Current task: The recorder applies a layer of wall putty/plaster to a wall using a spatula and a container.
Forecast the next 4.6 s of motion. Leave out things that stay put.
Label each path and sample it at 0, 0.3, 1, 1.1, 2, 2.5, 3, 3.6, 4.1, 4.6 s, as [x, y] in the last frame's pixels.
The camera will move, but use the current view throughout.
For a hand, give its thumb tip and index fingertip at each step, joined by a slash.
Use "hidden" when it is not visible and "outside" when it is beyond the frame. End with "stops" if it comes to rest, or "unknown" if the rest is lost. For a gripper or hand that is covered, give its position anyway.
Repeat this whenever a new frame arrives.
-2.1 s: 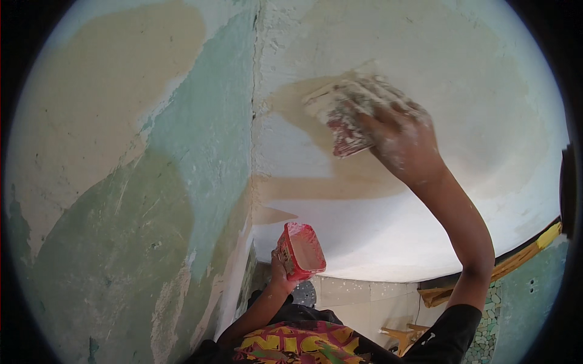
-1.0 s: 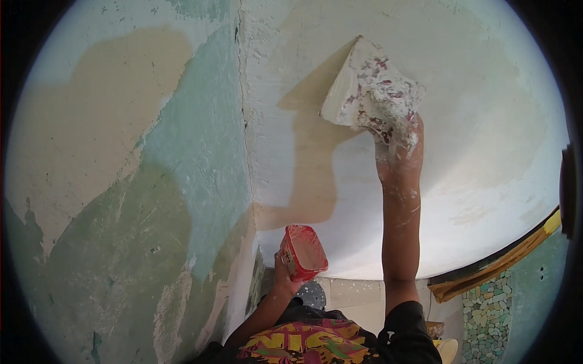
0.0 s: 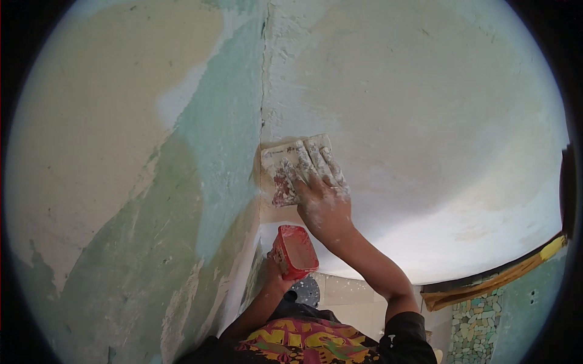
putty-covered spatula: [291, 167] [322, 126] [324, 154] [352, 121] [333, 231] [289, 151] [321, 154] [320, 154] [329, 145] [368, 185]
left hand: [273, 247]/[293, 241] [272, 247]/[292, 242] [271, 243]/[291, 236] [271, 244]/[291, 237] [267, 239]/[281, 230] [272, 241]/[284, 233] [271, 240]/[285, 231] [272, 242]/[286, 234] stops
right hand: [298, 190]/[290, 167] [325, 157]/[317, 135] [338, 184]/[335, 151] [353, 172]/[356, 135] [344, 245]/[339, 235] [303, 174]/[286, 158] [340, 184]/[329, 166] [326, 174]/[318, 153] [337, 160]/[324, 140] [369, 192]/[366, 168]

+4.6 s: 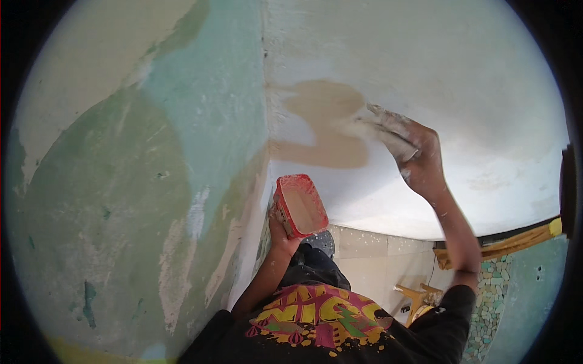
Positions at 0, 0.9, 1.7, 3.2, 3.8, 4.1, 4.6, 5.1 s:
red plastic putty container: [301, 207] [301, 205] [310, 207] [312, 199] [313, 200] [315, 195] [309, 196] [309, 194]
putty-covered spatula: [383, 136] [364, 155] [344, 203] [344, 198] outside [396, 24] [356, 194] [335, 225]
left hand: [275, 203]/[292, 193] [272, 205]/[290, 193] [285, 202]/[300, 191] [287, 195]/[300, 185] [287, 196]/[300, 184] [289, 192]/[302, 180] [284, 188]/[301, 176] [283, 196]/[298, 185]
right hand: [383, 145]/[379, 116] [358, 176]/[364, 157] [337, 225]/[337, 213] [353, 212]/[353, 193] outside [400, 65]/[389, 31] [369, 202]/[375, 184] [350, 235]/[347, 220]

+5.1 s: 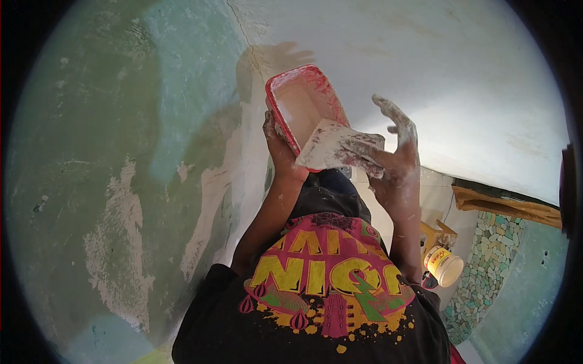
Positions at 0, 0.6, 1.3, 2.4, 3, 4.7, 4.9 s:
red plastic putty container: [302, 107] [308, 113] [322, 131] [317, 131] [317, 107] [330, 135] [331, 134]
putty-covered spatula: [337, 147] [358, 162] [358, 131] [342, 134] [374, 102] hidden hidden
left hand: [268, 114]/[287, 98] [272, 115]/[292, 100] [283, 122]/[304, 109] [280, 132]/[301, 110] [287, 105]/[304, 89] [292, 136]/[318, 116] [292, 135]/[318, 115]
right hand: [359, 163]/[353, 141] [378, 177]/[381, 153] [365, 150]/[374, 116] [350, 152]/[355, 121] [388, 121]/[380, 104] unknown

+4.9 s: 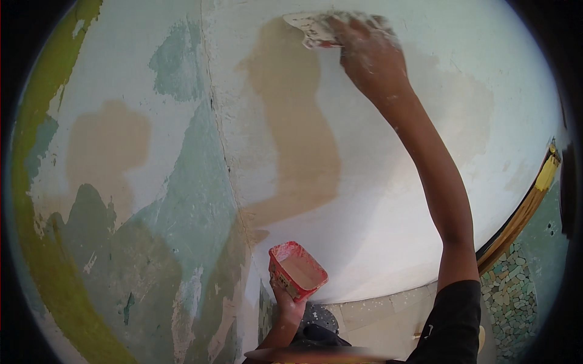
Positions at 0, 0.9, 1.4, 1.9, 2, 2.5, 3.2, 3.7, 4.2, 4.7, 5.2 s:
putty-covered spatula: [319, 27] [331, 22] [300, 43] [286, 68] [278, 89] [299, 82] [304, 36] [289, 74] [323, 77] [316, 97] [348, 77]
right hand: [346, 49]/[329, 26] [353, 47]/[339, 27] [324, 57]/[307, 40] [298, 87]/[289, 67] [293, 101]/[285, 80] [311, 99]/[300, 74] [338, 49]/[318, 34] [302, 93]/[296, 75] [348, 96]/[333, 75] [348, 107]/[329, 85] [372, 95]/[355, 72]

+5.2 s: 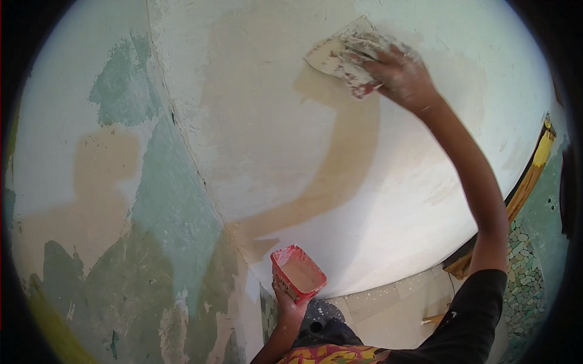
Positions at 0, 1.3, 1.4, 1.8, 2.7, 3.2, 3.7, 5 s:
red plastic putty container: [298, 273] [316, 268] [314, 267] [313, 263] [311, 263] [304, 265] [308, 268] [317, 282]
putty-covered spatula: [344, 56] [201, 79] [223, 70] [313, 42] [417, 54] [313, 146] [267, 119] [353, 286]
left hand: [277, 275]/[292, 263] [291, 264]/[307, 255] [292, 263]/[308, 254] [290, 260]/[307, 252] [286, 264]/[300, 254] [282, 265]/[298, 255] [286, 267]/[301, 258] [307, 266]/[319, 269]
right hand: [373, 76]/[353, 49] [227, 56]/[202, 61] [244, 49]/[217, 51] [301, 28]/[270, 31] [429, 71]/[402, 34] [343, 158]/[325, 137] [299, 140]/[277, 112] [349, 299]/[352, 288]

